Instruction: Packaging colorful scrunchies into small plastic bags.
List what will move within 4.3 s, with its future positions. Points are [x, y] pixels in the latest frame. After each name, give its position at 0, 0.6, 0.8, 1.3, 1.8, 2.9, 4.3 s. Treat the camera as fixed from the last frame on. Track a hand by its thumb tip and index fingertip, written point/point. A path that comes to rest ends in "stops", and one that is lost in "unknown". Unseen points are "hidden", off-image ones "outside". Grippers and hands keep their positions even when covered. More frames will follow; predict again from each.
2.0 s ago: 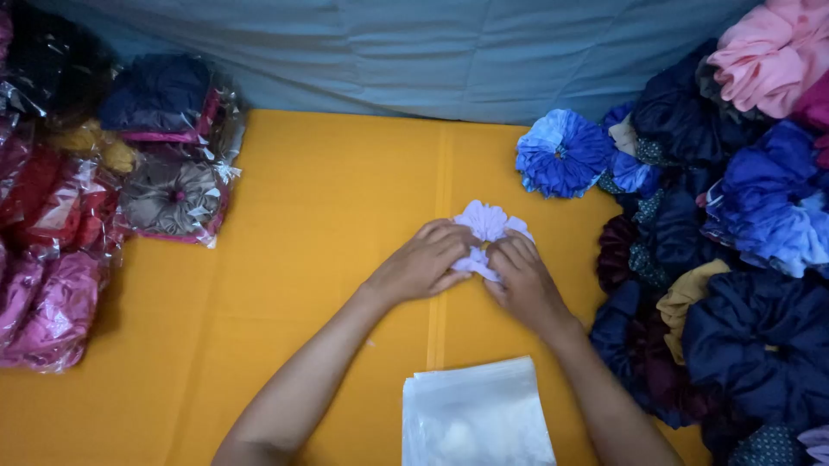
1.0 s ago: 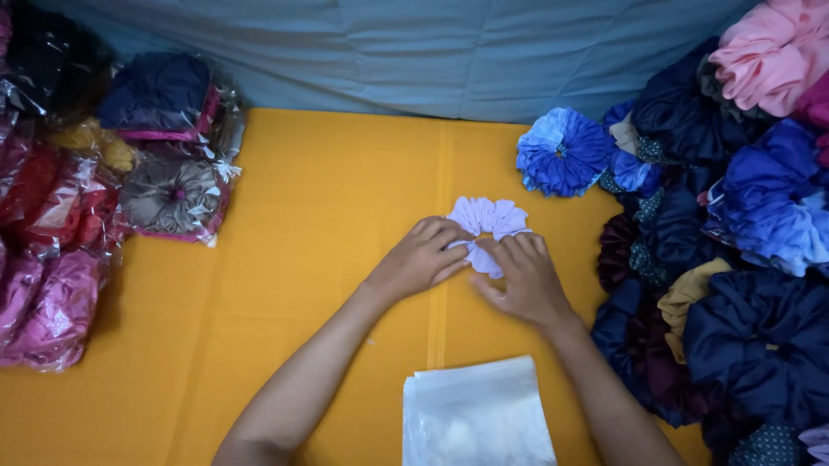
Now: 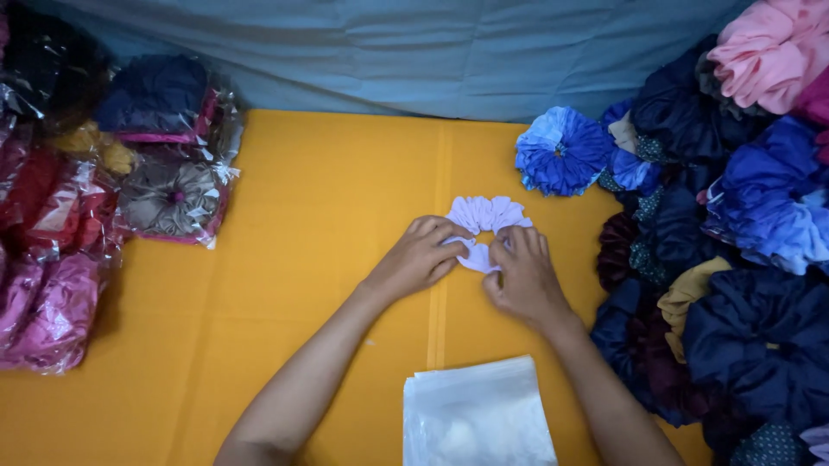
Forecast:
left hand: [457, 260]/[461, 258] [461, 253]/[461, 252] [461, 254]/[457, 253] [452, 257]/[459, 257] [452, 247]/[452, 244] [451, 232]/[450, 226] [451, 235]/[453, 225]
right hand: [496, 275]/[497, 265] [497, 262]/[492, 260] [458, 280]/[474, 251] [492, 266]/[492, 261] [499, 263]/[495, 258] [466, 271]/[460, 251] [469, 268]/[463, 257]

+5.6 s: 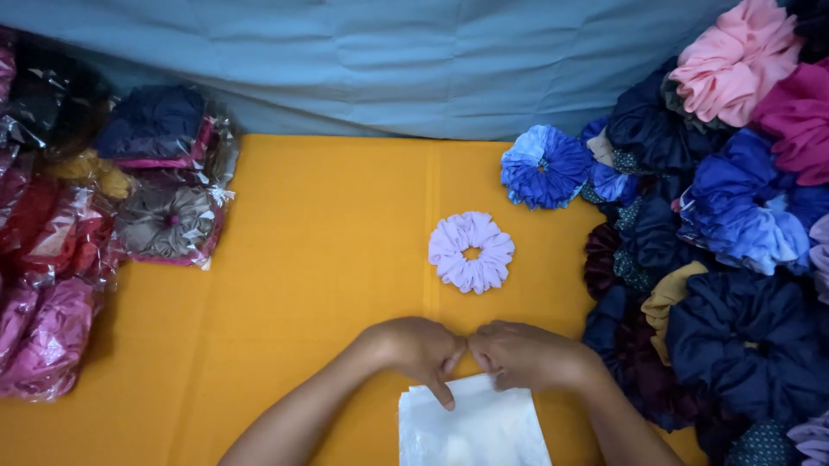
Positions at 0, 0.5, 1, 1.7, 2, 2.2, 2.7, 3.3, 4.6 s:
lavender scrunchie: [471, 251] [471, 251] [469, 252] [494, 239] [541, 225] [523, 246] [486, 283] [477, 296] [477, 269]
clear plastic bag: [471, 425] [470, 424] [454, 379] [426, 313] [462, 255] [462, 243] [453, 228] [453, 226] [453, 218]
left hand: [449, 410]/[440, 373] [445, 394]/[445, 381] [442, 348]/[445, 350] [417, 254]/[419, 256] [426, 218]/[436, 216] [437, 222]/[444, 212] [451, 269]/[448, 262] [450, 282]/[464, 267] [454, 263]/[478, 248]
right hand: [503, 382]/[494, 370] [501, 361]/[494, 369] [498, 258]/[490, 233] [501, 230]/[509, 202] [548, 219]/[568, 196] [528, 237]/[543, 211] [488, 275]/[489, 248] [481, 287]/[472, 261] [461, 288]/[456, 267]

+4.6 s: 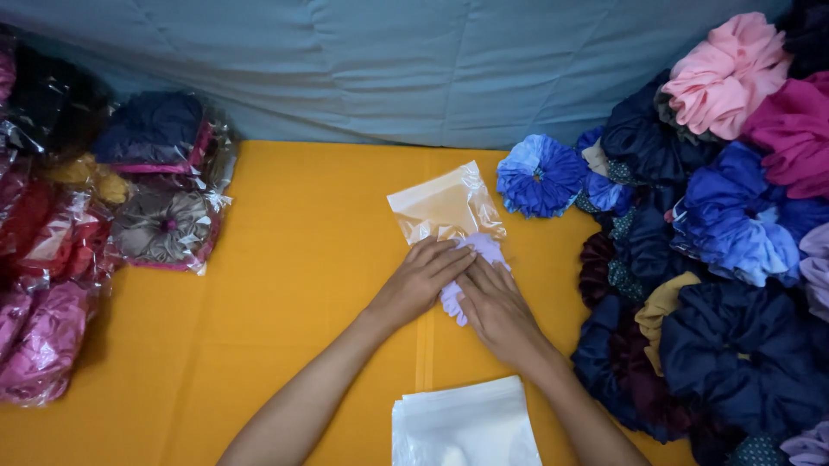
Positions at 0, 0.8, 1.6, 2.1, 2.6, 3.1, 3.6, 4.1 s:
lavender scrunchie: [473, 277] [471, 269] [463, 259] [464, 256] [473, 249] [475, 251] [465, 245] [460, 236]
clear plastic bag: [449, 227] [451, 225] [458, 228] [458, 243] [461, 231] [464, 236] stops
left hand: [450, 272]/[474, 257] [433, 270]/[461, 239] [438, 261]/[427, 241] [437, 258]/[425, 239] [448, 279]/[443, 237] [444, 287]/[452, 247] [454, 339]/[466, 319] [453, 341]/[474, 304]
right hand: [458, 296]/[452, 275] [504, 275]/[486, 257] [494, 255]/[505, 222] [495, 262]/[502, 237] [478, 284]/[476, 258] [461, 278]/[465, 241] [469, 279]/[440, 250] [446, 268]/[437, 233]

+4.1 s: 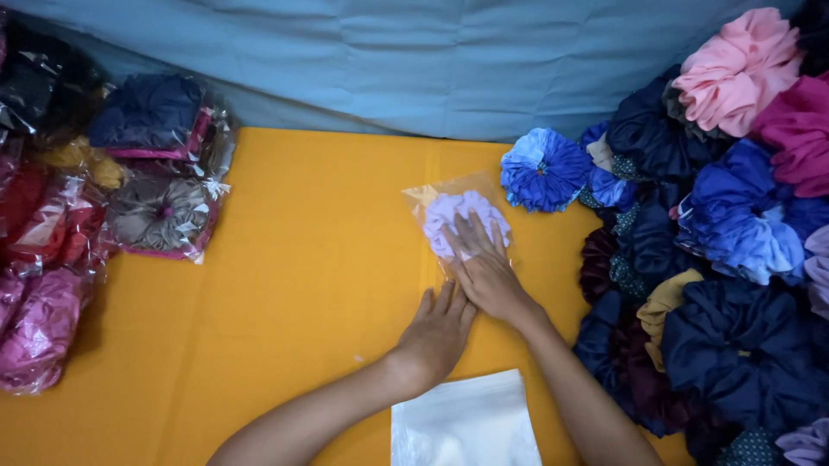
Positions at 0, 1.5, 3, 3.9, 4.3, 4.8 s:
clear plastic bag: [461, 229] [458, 237] [467, 240] [464, 244] [463, 242] [462, 249]
left hand: [454, 334]/[476, 297] [437, 348]/[463, 315] [482, 226]/[495, 216] [484, 254]/[499, 225] [475, 255]/[497, 236] [475, 262]/[498, 244]
right hand: [449, 260]/[442, 225] [443, 252]/[430, 221] [436, 276]/[434, 257] [458, 279]/[461, 271] [474, 298]/[471, 276] [515, 258]/[521, 236]

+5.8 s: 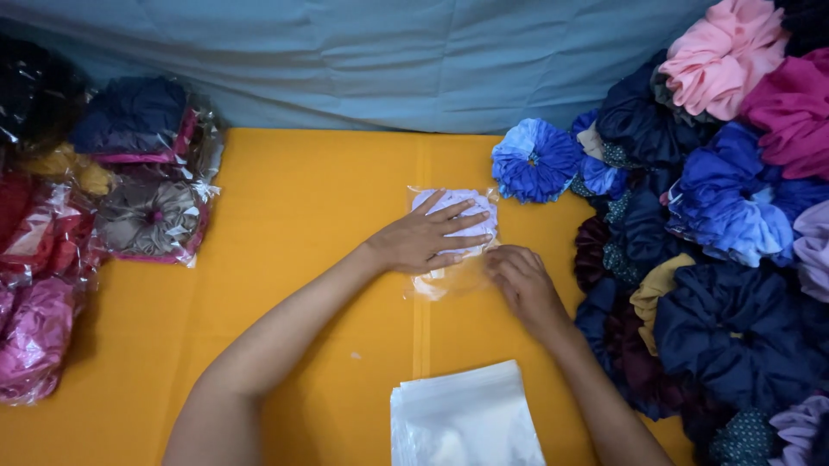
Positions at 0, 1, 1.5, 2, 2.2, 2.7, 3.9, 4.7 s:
lavender scrunchie: [453, 224] [453, 225] [455, 226] [454, 226] [453, 225] [451, 216] [446, 247] [446, 245]
clear plastic bag: [453, 239] [453, 228] [455, 227] [454, 228] [453, 226] [451, 217] [446, 247] [446, 245]
left hand: [460, 260]/[487, 242] [412, 276]/[422, 260] [418, 252]/[403, 236] [417, 251]/[427, 245] [424, 263]/[428, 247] [416, 242]/[420, 227] [448, 241]/[442, 205] [449, 246]/[441, 210]
right hand: [492, 274]/[487, 272] [497, 249]/[494, 246] [500, 247]/[515, 234] [499, 245]/[488, 236] [489, 261]/[486, 230] [493, 244]/[484, 220] [482, 228]/[491, 215] [453, 249]/[456, 217]

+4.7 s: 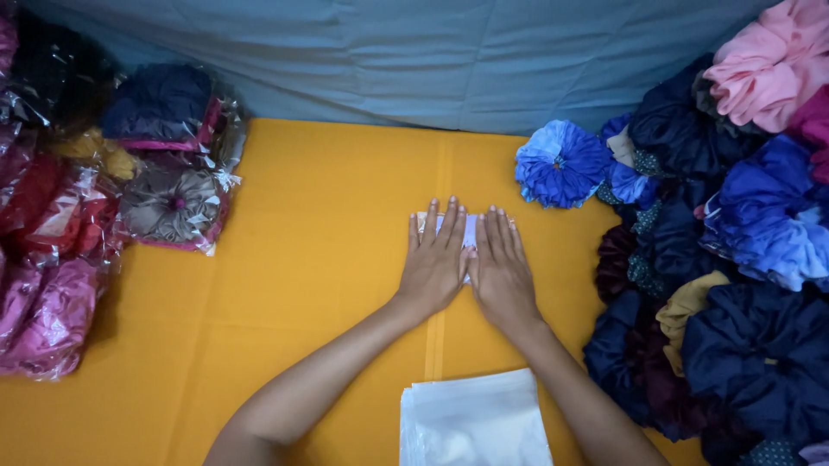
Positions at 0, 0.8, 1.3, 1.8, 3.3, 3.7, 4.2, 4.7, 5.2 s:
lavender scrunchie: [466, 247] [467, 249] [465, 249] [462, 249] [434, 260] [307, 226] [184, 180] [172, 172] [149, 174]
clear plastic bag: [466, 247] [467, 249] [465, 249] [462, 249] [433, 261] [307, 227] [184, 180] [174, 174] [153, 177]
left hand: [470, 248]/[463, 211] [471, 249]/[463, 213] [469, 248]/[463, 213] [461, 252]/[453, 214] [400, 243]/[393, 211] [271, 189]/[240, 163] [150, 156]/[137, 139] [203, 181]/[168, 145] [183, 180]/[144, 149]
right hand: [474, 252]/[479, 219] [475, 257]/[477, 220] [475, 257]/[476, 221] [472, 260]/[475, 221] [464, 253]/[463, 223] [349, 224]/[350, 191] [228, 177]/[235, 155] [213, 158]/[230, 141] [230, 176]/[232, 155]

